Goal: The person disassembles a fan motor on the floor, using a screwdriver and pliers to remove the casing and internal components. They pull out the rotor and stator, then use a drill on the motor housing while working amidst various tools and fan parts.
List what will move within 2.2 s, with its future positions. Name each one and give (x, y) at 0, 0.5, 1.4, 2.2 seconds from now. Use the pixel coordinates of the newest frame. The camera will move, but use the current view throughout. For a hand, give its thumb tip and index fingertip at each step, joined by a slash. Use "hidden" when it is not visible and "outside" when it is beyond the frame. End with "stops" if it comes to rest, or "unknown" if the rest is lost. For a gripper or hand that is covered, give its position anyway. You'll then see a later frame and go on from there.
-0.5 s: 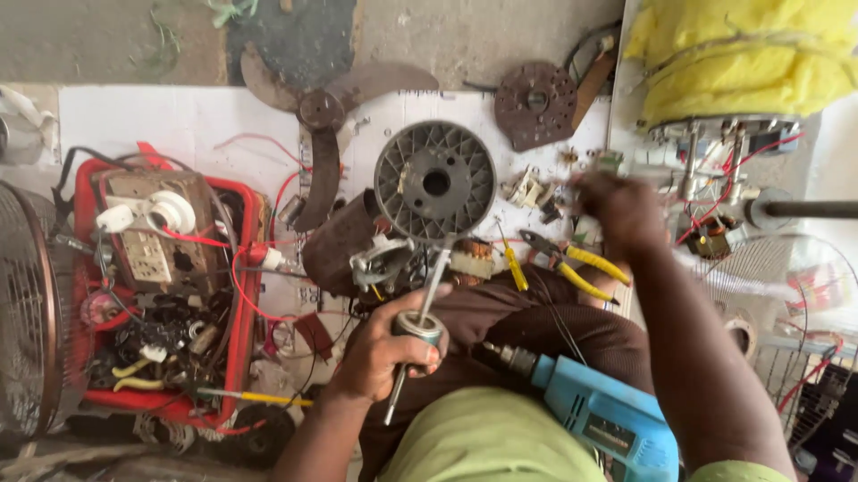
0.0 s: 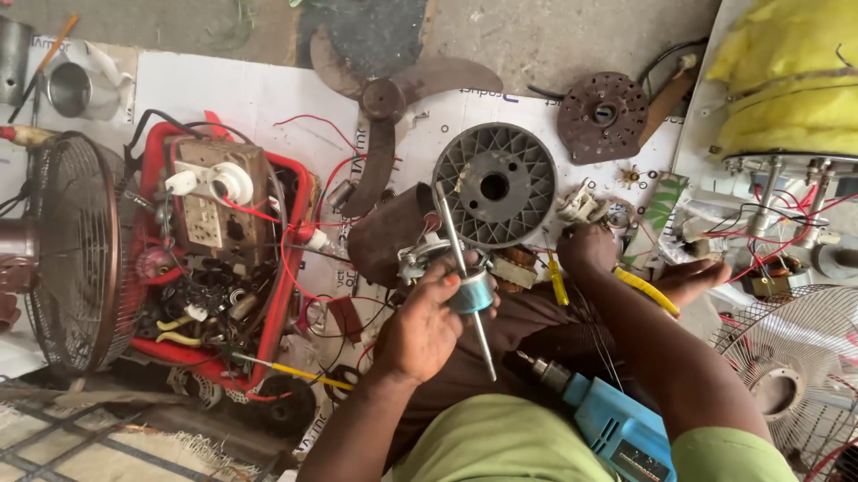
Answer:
fan rotor with steel shaft: (468, 291) (491, 284) (625, 293) (610, 300)
left hand: (447, 281)/(474, 261) (484, 284)/(496, 280) (357, 280)/(349, 281) (356, 342)/(357, 341)
right hand: (561, 240)/(569, 240) (573, 246)/(566, 239) (653, 277)/(611, 282) (633, 278)/(593, 288)

